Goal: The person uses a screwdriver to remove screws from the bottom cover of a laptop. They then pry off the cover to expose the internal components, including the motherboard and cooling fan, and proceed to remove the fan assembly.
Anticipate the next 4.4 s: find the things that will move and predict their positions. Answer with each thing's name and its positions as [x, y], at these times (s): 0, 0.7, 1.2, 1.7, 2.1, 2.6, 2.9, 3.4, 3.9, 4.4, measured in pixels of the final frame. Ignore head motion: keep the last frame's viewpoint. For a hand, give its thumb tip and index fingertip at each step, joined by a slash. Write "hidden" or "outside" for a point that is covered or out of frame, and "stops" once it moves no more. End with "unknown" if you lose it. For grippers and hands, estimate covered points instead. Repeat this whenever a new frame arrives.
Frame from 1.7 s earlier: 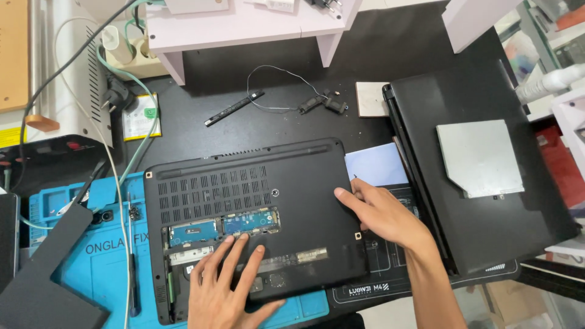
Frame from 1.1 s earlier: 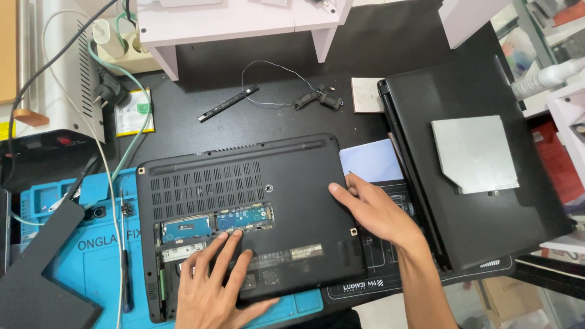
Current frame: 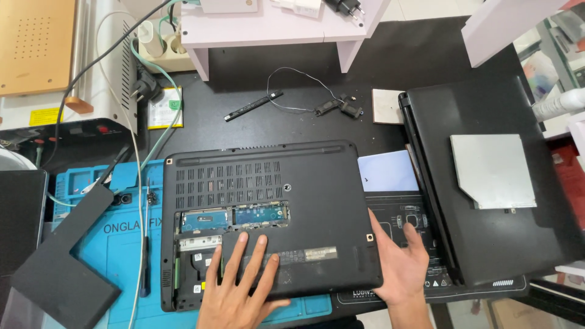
black laptop bottom cover: [270, 223] [273, 225] [274, 224] [280, 223] stops
left hand: [288, 304]/[274, 257] [259, 301]/[259, 251] [265, 294]/[258, 249] [267, 289]/[259, 248] [275, 292]/[260, 250] [264, 293]/[265, 258] [264, 286]/[267, 254] [221, 296]/[226, 265] [196, 302]/[179, 261] [198, 305]/[178, 265]
right hand: [410, 224]/[355, 208] [407, 219]/[356, 215] [402, 226]/[363, 224] [390, 303]/[388, 295] [303, 310]/[296, 299] [300, 301]/[294, 295] [297, 304]/[294, 293] [298, 312]/[300, 294] [294, 311]/[293, 294] [265, 316]/[264, 297]

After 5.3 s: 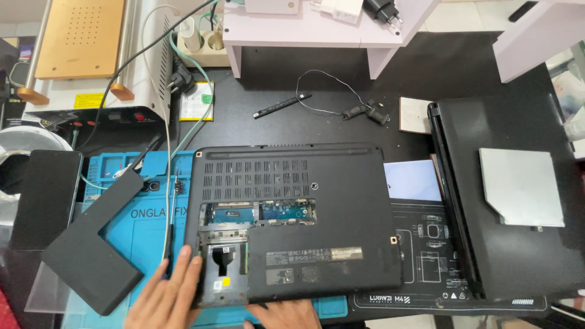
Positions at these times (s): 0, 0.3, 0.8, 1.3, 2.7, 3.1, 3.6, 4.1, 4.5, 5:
black laptop bottom cover: [293, 222] [303, 212] [302, 205] [310, 154] [377, 176] [454, 194] [500, 193] [512, 197] stops
laptop body with blue motherboard: [291, 217] [311, 285] [294, 230] [294, 230] [294, 230] [294, 230] [294, 230] [294, 230] [287, 224] [287, 227]
left hand: [193, 300]/[189, 258] [188, 302]/[196, 256] [173, 272]/[187, 232] [122, 217]/[133, 169] [245, 179]/[254, 164] [384, 126]/[387, 119] [438, 104]/[437, 96] [291, 156]/[292, 141] [195, 219]/[181, 196] [205, 226]/[193, 200]
right hand: [248, 325]/[249, 297] [254, 310]/[247, 290] [310, 290]/[303, 279] [449, 156]/[504, 129] [505, 220]/[496, 207] [544, 281]/[549, 271] [559, 292]/[579, 292] [441, 231]/[455, 209] [370, 194]/[384, 167] [368, 200]/[378, 177]

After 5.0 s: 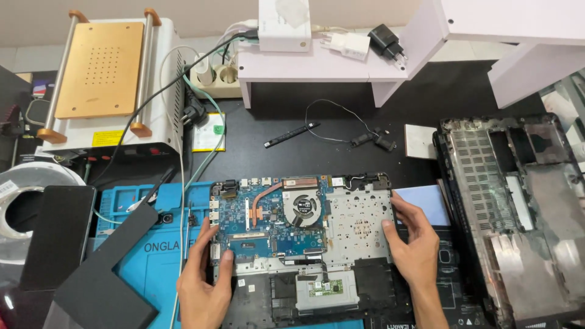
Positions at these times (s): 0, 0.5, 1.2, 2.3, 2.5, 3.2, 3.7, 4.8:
black-handled screwdriver: [190, 238] [190, 238] [190, 255] hidden hidden hidden hidden [269, 215]
left hand: [228, 254]/[215, 228] [222, 248]/[200, 219] [188, 269]/[181, 259] [283, 261]/[272, 256] [286, 250]/[285, 246] [280, 237]/[285, 211] [283, 234]/[298, 199] [265, 227]/[263, 196]
right hand: [385, 222]/[393, 200] [309, 246]/[313, 184] [309, 240]/[305, 204] [305, 232]/[305, 206] [309, 237]/[307, 205] [308, 233]/[302, 208] [307, 231]/[303, 208] [305, 233]/[301, 219]

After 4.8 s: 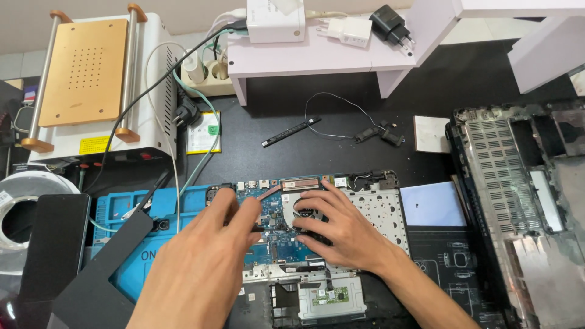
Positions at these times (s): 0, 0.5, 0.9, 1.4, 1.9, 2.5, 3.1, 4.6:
black-handled screwdriver: [259, 228] [250, 219] [264, 219] [253, 201] [187, 179] [186, 245] [186, 241] [287, 192]
left hand: [254, 241]/[253, 207] [252, 229]/[233, 224] [252, 229]/[239, 217] [241, 209]/[228, 198] [183, 198]/[170, 201] [186, 264]/[176, 266] [188, 270]/[171, 266] [252, 214]/[272, 185]
right hand: [302, 242]/[297, 228] [301, 240]/[299, 224] [305, 230]/[306, 222] [311, 219]/[315, 195] [301, 247]/[306, 182] [305, 252]/[312, 177] [317, 239]/[332, 161] [318, 242]/[322, 175]

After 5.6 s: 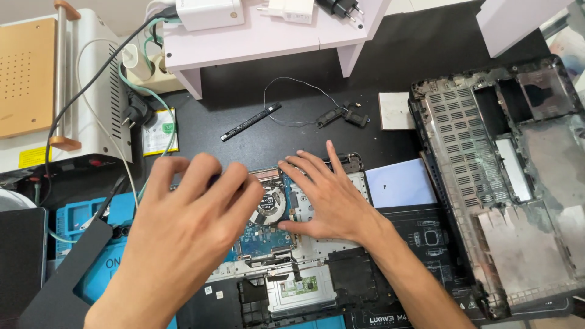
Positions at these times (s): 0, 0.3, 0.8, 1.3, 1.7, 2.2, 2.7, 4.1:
black-handled screwdriver: [239, 190] [246, 169] hidden hidden hidden hidden hidden hidden
left hand: [231, 207]/[240, 183] [252, 204]/[261, 181] [253, 186]/[262, 169] [229, 219]/[261, 170] [259, 187]/[273, 161] [251, 190]/[264, 165] [255, 192]/[271, 163] [254, 187]/[260, 168]

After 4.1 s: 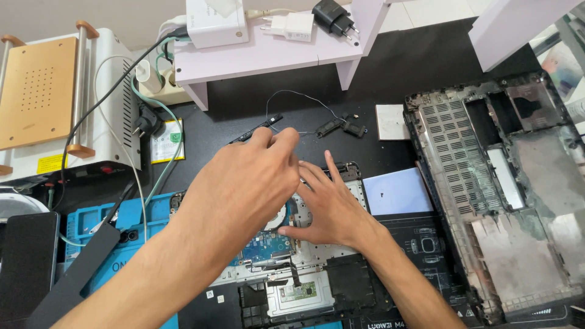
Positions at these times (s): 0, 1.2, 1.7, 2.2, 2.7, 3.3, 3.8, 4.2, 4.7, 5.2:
black-handled screwdriver: hidden [216, 201] [215, 209] [209, 215] [227, 224] [227, 226] [230, 228] [230, 228] [231, 225] [221, 221]
laptop cooling fan: [275, 217] [275, 217] [275, 217] [260, 211] [258, 210] [254, 212] [258, 213] [261, 214] [265, 218] [271, 224]
left hand: [256, 190]/[262, 172] [194, 210]/[186, 202] [196, 215]/[189, 207] [192, 224]/[188, 219] [206, 254]/[216, 265] [210, 254]/[226, 267] [210, 255]/[227, 271] [211, 256]/[227, 271] [213, 253]/[229, 266] [255, 243]/[247, 234]
right hand: [280, 236]/[287, 174] [287, 207]/[285, 190] [286, 210]/[282, 203] [277, 228]/[272, 196] [279, 241]/[273, 162] [278, 236]/[267, 165] [280, 240]/[263, 180] [278, 243]/[262, 181] [282, 223]/[266, 189] [282, 213]/[274, 198]

